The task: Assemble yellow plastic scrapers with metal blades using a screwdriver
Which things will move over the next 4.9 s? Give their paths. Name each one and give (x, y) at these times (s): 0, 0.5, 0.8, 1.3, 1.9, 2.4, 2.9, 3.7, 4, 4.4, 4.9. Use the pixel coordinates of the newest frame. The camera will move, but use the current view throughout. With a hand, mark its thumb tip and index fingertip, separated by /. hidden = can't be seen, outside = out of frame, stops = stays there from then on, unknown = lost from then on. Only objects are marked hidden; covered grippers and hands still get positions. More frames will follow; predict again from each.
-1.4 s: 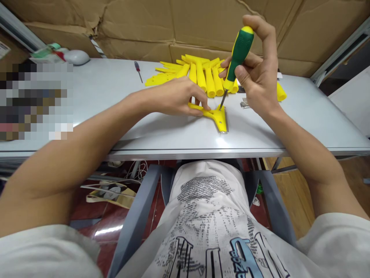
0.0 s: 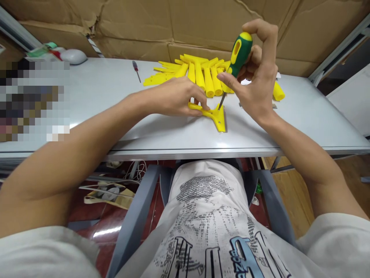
green and yellow screwdriver: (234, 68) (236, 65) (237, 63) (233, 66) (230, 66) (229, 67) (231, 66) (234, 65) (238, 60) (232, 67) (231, 67)

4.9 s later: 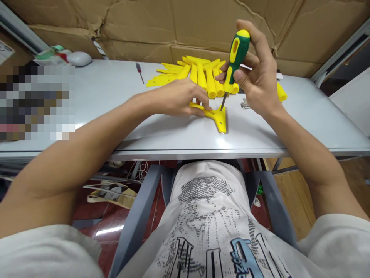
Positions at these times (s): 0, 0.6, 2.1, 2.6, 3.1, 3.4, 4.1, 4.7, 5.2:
green and yellow screwdriver: (233, 68) (230, 69) (233, 69) (233, 69) (235, 68) (236, 68) (240, 65) stops
yellow scraper with metal blade: (203, 110) (203, 110) (204, 111) (204, 111) (207, 115) (210, 119) (207, 117) stops
left hand: (209, 117)/(208, 116) (208, 116)/(208, 116) (208, 116)/(207, 116) (210, 116)/(207, 116) (209, 117)/(214, 122) (213, 120)/(210, 127) (211, 119)/(213, 122) (207, 118)/(208, 121) (205, 117)/(206, 122)
right hand: (237, 81)/(234, 22) (232, 87)/(226, 20) (222, 88)/(228, 29) (221, 90)/(228, 25) (223, 80)/(236, 25) (225, 77)/(239, 25) (228, 80)/(239, 20) (227, 81)/(239, 26) (229, 76)/(236, 21)

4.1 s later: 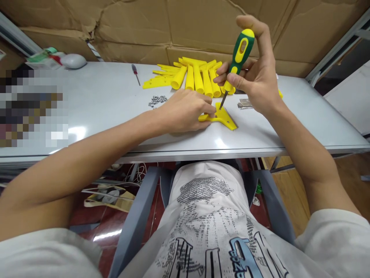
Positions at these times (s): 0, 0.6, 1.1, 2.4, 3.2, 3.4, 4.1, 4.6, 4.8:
green and yellow screwdriver: (235, 67) (237, 68) (234, 69) (225, 109) (228, 108) stops
yellow scraper with metal blade: (205, 117) (204, 117) (202, 118) (190, 85) (188, 85) (187, 86) (188, 89) stops
left hand: (209, 119)/(210, 122) (205, 118)/(205, 122) (202, 118)/(204, 123) (213, 92)/(208, 89) (219, 86)/(207, 87) (224, 84)/(209, 86) (212, 64)/(205, 96) (216, 74)/(195, 98) (214, 75)/(193, 97)
right hand: (224, 81)/(233, 23) (223, 82)/(233, 28) (224, 77)/(230, 24) (214, 116)/(218, 103) (242, 75)/(243, 66) (239, 87)/(241, 70) (237, 86)/(240, 78) (237, 74)/(241, 69) (240, 75)/(246, 67)

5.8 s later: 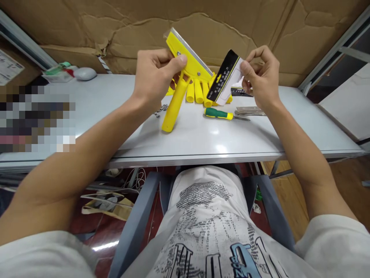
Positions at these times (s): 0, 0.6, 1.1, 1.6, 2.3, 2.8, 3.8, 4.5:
yellow scraper with metal blade: (182, 85) (169, 62) (173, 48) (181, 50) (203, 72) (209, 77) (204, 57) (204, 74)
black and white packaging card: (227, 78) (219, 88) (212, 93) (212, 92) (211, 70) (202, 42) (181, 20) (183, 48)
left hand: (189, 60)/(185, 72) (156, 18)/(148, 45) (161, 23)/(144, 23) (172, 32)/(155, 28) (200, 65)/(169, 66) (196, 72)/(186, 67) (157, 28)/(140, 38) (182, 49)/(164, 64)
right hand: (234, 56)/(249, 64) (230, 74)/(231, 78) (221, 82)/(223, 83) (220, 78)/(224, 80) (226, 68)/(225, 69) (241, 64)/(228, 48) (216, 91)/(213, 71) (217, 90)/(216, 81)

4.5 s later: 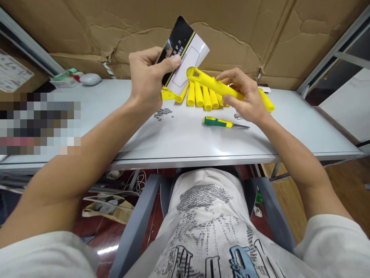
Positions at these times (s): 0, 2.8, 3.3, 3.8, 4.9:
yellow scraper with metal blade: (203, 79) (274, 99) (275, 100) (274, 100) (272, 97)
black and white packaging card: (183, 56) (266, 85) (265, 85) (264, 86) (264, 83)
left hand: (182, 57)/(165, 70) (206, 83)/(193, 84) (207, 83)/(194, 84) (209, 80)/(194, 85) (189, 95)/(186, 87)
right hand: (216, 95)/(215, 85) (268, 88)/(269, 83) (265, 90)/(265, 86) (258, 92)/(261, 87) unknown

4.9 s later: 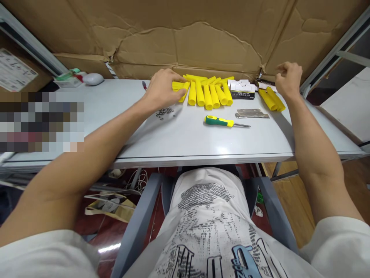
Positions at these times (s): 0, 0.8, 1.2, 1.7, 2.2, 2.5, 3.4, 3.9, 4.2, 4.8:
green and yellow screwdriver: (226, 123) (226, 123) (226, 123) (226, 123) (226, 123) (226, 123) (226, 123) (226, 123) (225, 122) (247, 97)
yellow scraper body without blade: (184, 90) (184, 89) (179, 83) (176, 74) (174, 71) (171, 65) (220, 80) (189, 84) (181, 77) (182, 81)
left hand: (191, 94)/(187, 86) (187, 103)/(188, 94) (190, 80)/(182, 79) (179, 80)/(175, 71) (174, 78)/(172, 70) (175, 73)/(175, 69) (200, 88)/(204, 80) (199, 90)/(200, 73) (194, 81)/(190, 58) (196, 73)/(194, 65)

